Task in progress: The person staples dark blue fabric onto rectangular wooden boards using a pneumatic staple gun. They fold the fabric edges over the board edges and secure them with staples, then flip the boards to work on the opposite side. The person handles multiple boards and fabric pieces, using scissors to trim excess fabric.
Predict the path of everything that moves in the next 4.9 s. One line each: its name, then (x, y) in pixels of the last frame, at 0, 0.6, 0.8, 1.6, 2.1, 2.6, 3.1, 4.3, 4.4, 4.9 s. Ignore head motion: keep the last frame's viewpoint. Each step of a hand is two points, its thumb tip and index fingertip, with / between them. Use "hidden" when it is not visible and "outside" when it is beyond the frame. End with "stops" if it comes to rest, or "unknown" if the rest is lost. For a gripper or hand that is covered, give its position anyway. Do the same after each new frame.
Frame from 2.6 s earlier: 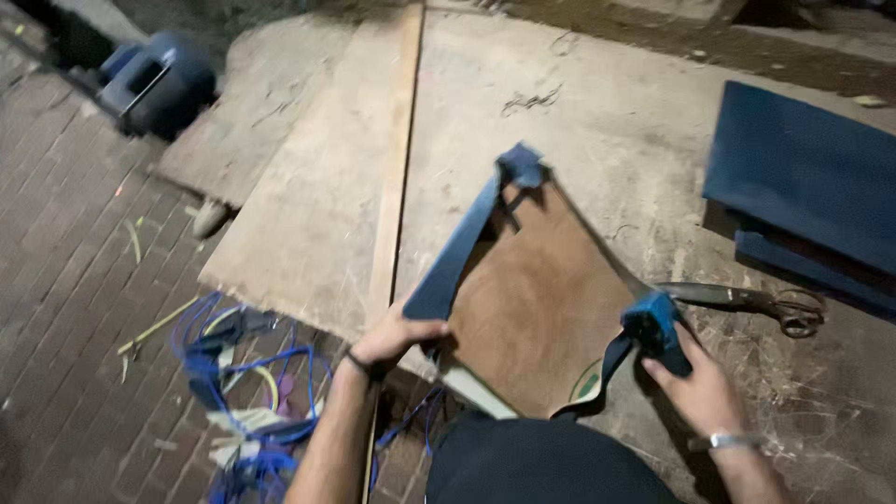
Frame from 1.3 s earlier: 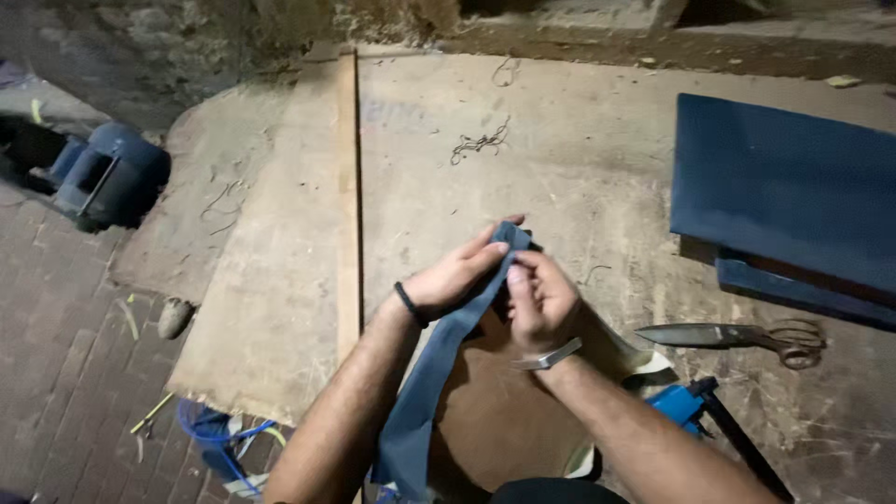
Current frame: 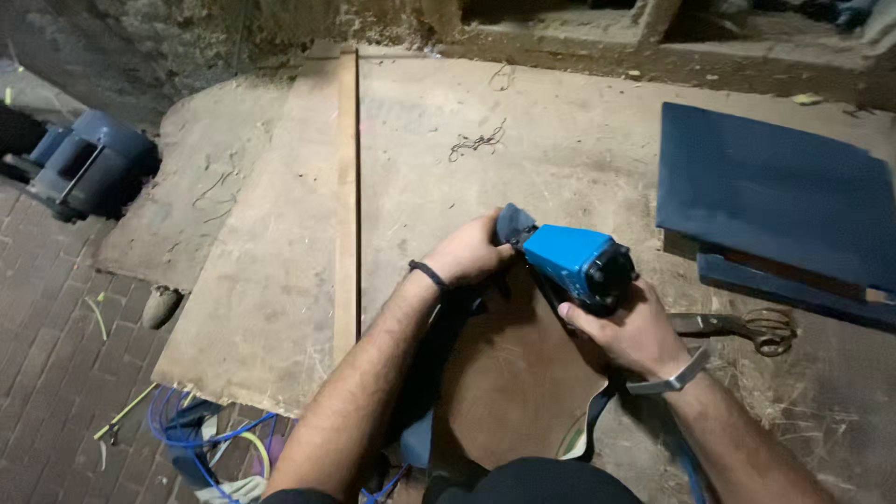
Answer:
wooden board covered in dark blue fabric: (507, 361) (503, 358) (496, 361) (503, 352) (492, 329) (499, 339) (511, 312) (500, 341) (491, 338) (480, 331)
blue pneumatic staple gun: (577, 266) (573, 327) (570, 318) (574, 297) (539, 350) (535, 328) (534, 363) (636, 412) stops
left hand: (511, 249)/(508, 219) (472, 275)/(489, 237) (491, 287)/(494, 221) (498, 300)/(495, 220) (451, 320)/(458, 263) (456, 329)/(469, 257) (424, 269)/(459, 273) (384, 357)/(398, 335) (381, 356)/(394, 330) (382, 365)/(385, 334)
right hand: (563, 314)/(570, 293) (568, 380)/(570, 342) (582, 365)/(595, 351) (561, 349)/(573, 302) (548, 396)/(554, 381) (526, 374)/(536, 339) (537, 405)/(547, 390) (380, 368)/(357, 344) (376, 362)/(356, 343) (382, 361)/(370, 359)

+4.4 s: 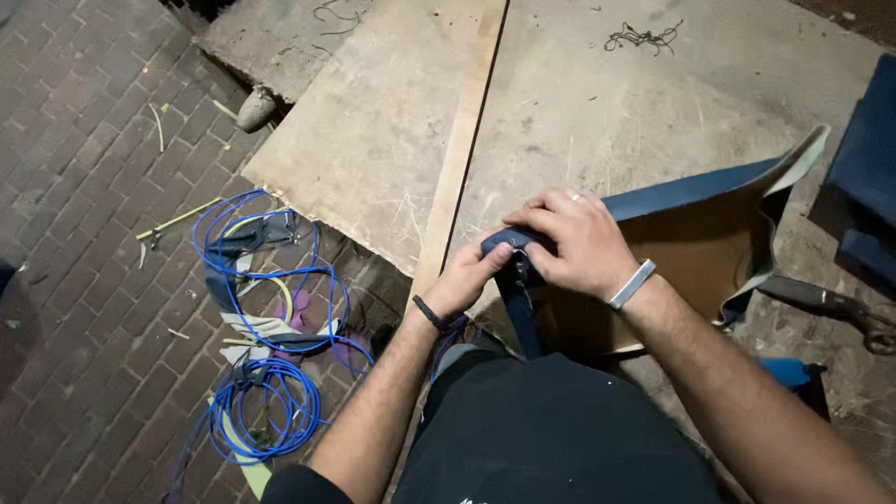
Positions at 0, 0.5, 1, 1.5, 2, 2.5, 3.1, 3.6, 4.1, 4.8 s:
wooden board covered in dark blue fabric: (651, 259) (642, 248) (640, 254) (630, 261) (633, 253) (622, 246) (630, 285) (621, 288) (669, 279) (656, 279)
blue pneumatic staple gun: (791, 378) (791, 378) (791, 378) (772, 389) (573, 321) (549, 302) (754, 384) (843, 363) stops
left hand: (505, 248)/(517, 228) (502, 256)/(516, 227) (516, 247)/(531, 224) (517, 273)/(530, 230) (514, 273)/(522, 230) (515, 290)/(519, 230) (536, 230)/(572, 252) (708, 172)/(707, 196) (750, 172)/(757, 176) (747, 190)/(734, 202)
right hand: (526, 246)/(511, 220) (523, 248)/(513, 242) (554, 273)/(536, 265) (734, 407)/(825, 408) (575, 369)/(583, 353) (546, 341)/(558, 333) (719, 403)/(769, 388) (749, 196)/(782, 185) (717, 208)/(734, 194) (730, 203)/(710, 212)

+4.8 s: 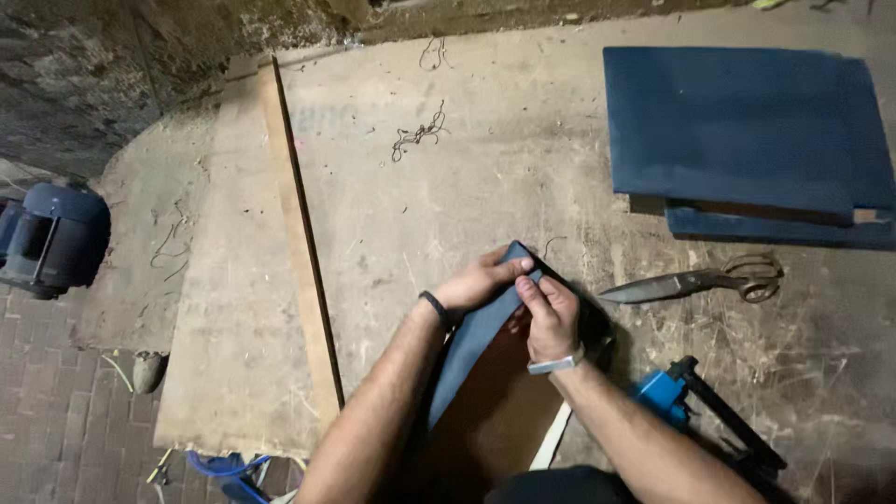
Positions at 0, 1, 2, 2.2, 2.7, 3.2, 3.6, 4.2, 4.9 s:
wooden board covered in dark blue fabric: (497, 385) (499, 387) (502, 390) (503, 384) (502, 382) (500, 378) (503, 376) (477, 403) (482, 402)
blue pneumatic staple gun: (672, 399) (672, 399) (672, 399) (672, 399) (659, 416) (604, 318) (588, 305) (551, 403) (554, 403)
left hand: (525, 263)/(532, 266) (523, 289)/(511, 248) (512, 250)/(539, 257) (516, 261)/(538, 254) (530, 283)/(521, 246) (534, 285)/(520, 250) (534, 293)/(516, 255) (460, 341)/(481, 295) (494, 343)/(494, 275)
right hand: (521, 279)/(513, 293) (541, 310)/(566, 255) (512, 309)/(514, 301) (502, 324)/(509, 320) (643, 466)/(697, 416) (597, 352)/(603, 323) (581, 333)/(588, 320) (551, 422)/(563, 400) (556, 425)/(560, 393)

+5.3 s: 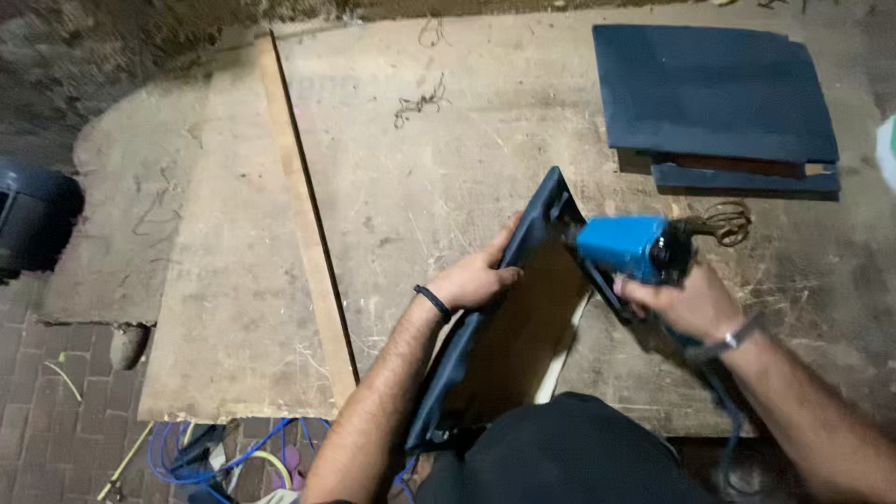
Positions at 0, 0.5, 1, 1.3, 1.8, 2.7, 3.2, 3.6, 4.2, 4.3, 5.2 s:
wooden board covered in dark blue fabric: (507, 319) (503, 321) (509, 294) (512, 292) (522, 297) (518, 275) (466, 305) (504, 304) stops
blue pneumatic staple gun: (630, 249) (583, 256) (540, 349) (536, 330) (544, 296) (494, 332) (631, 314) outside outside outside (837, 255)
left hand: (515, 276)/(515, 211) (511, 280)/(514, 210) (441, 289)/(472, 254) (475, 312)/(474, 249) (477, 326)/(477, 251) (422, 323)/(414, 284) (570, 344)/(549, 274) (774, 380)/(744, 332) (893, 387)/(858, 339) outside/(863, 341) (671, 299)/(691, 283)
right hand: (615, 288)/(619, 262) (583, 297)/(587, 271) (548, 373)/(566, 367) (544, 361)/(546, 331) (550, 330)/(562, 297) (509, 363)/(521, 328) (620, 323)/(587, 294) (865, 339)/(847, 352) outside/(894, 297) outside/(889, 298) (789, 256)/(759, 265)

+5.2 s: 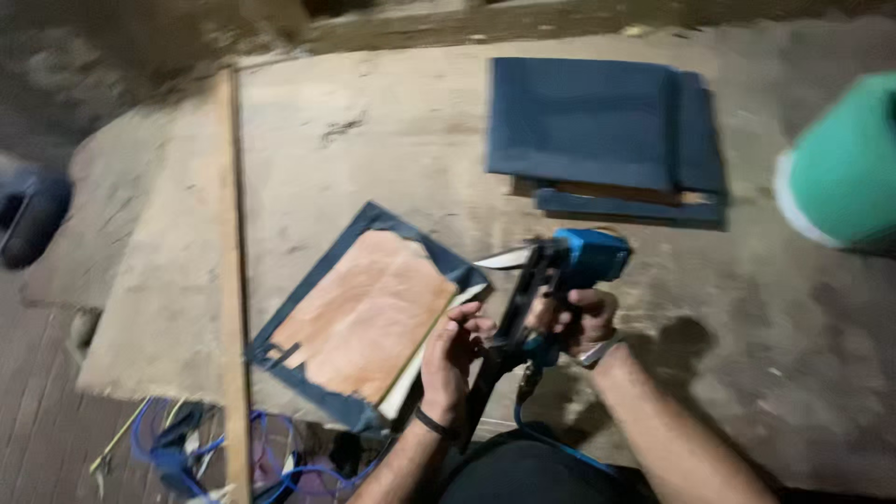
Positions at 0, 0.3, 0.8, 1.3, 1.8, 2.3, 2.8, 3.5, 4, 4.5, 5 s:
wooden board covered in dark blue fabric: (367, 319) (367, 319) (367, 319) (366, 296) (357, 299) (374, 302) (367, 309) (335, 294) (361, 296) stops
blue pneumatic staple gun: (560, 287) (488, 273) (378, 273) (398, 311) (412, 338) (411, 323) (423, 278) (396, 334) (371, 345) (355, 348) (325, 383)
left hand: (454, 320)/(483, 308) (375, 351)/(404, 341) (326, 297)/(358, 326) (269, 342)/(274, 324) (277, 262)/(340, 253) (334, 306)/(349, 249) (335, 305)/(344, 242) (223, 301)/(300, 276) (292, 341)/(305, 283) (287, 372)/(301, 281) (242, 300)/(309, 293)
right hand: (576, 289)/(556, 295) (506, 269)/(500, 290) (364, 292)/(359, 294) (375, 347)/(400, 324) (386, 370)/(407, 347) (393, 364)/(415, 343) (392, 322)/(412, 307) (369, 375)/(395, 348) (352, 379)/(374, 346) (337, 385)/(355, 377) (310, 412)/(318, 384)

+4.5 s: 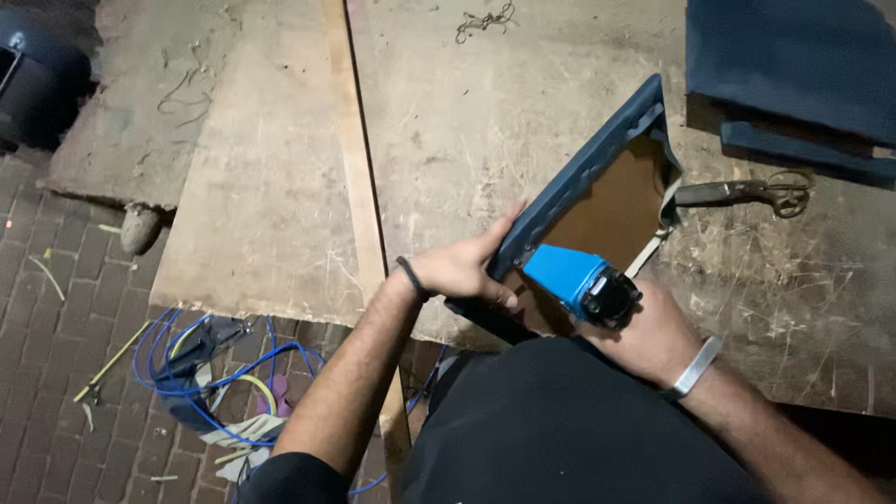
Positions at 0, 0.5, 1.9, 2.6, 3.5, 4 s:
wooden board covered in dark blue fabric: (581, 224) (586, 228) (591, 220) (581, 219) (538, 221) (534, 211)
blue pneumatic staple gun: (580, 284) (561, 320) (804, 283) (804, 283) (729, 296) (689, 241)
left hand: (515, 303)/(520, 201) (467, 215)/(519, 217) (465, 258)/(468, 251) (504, 160)/(529, 129) (499, 182)/(481, 109) (505, 174)/(485, 98)
right hand: (578, 323)/(591, 316) (560, 350)/(559, 321) (662, 220)/(672, 173) (568, 149)/(563, 189) (689, 292)/(724, 257) (685, 278)/(699, 257)

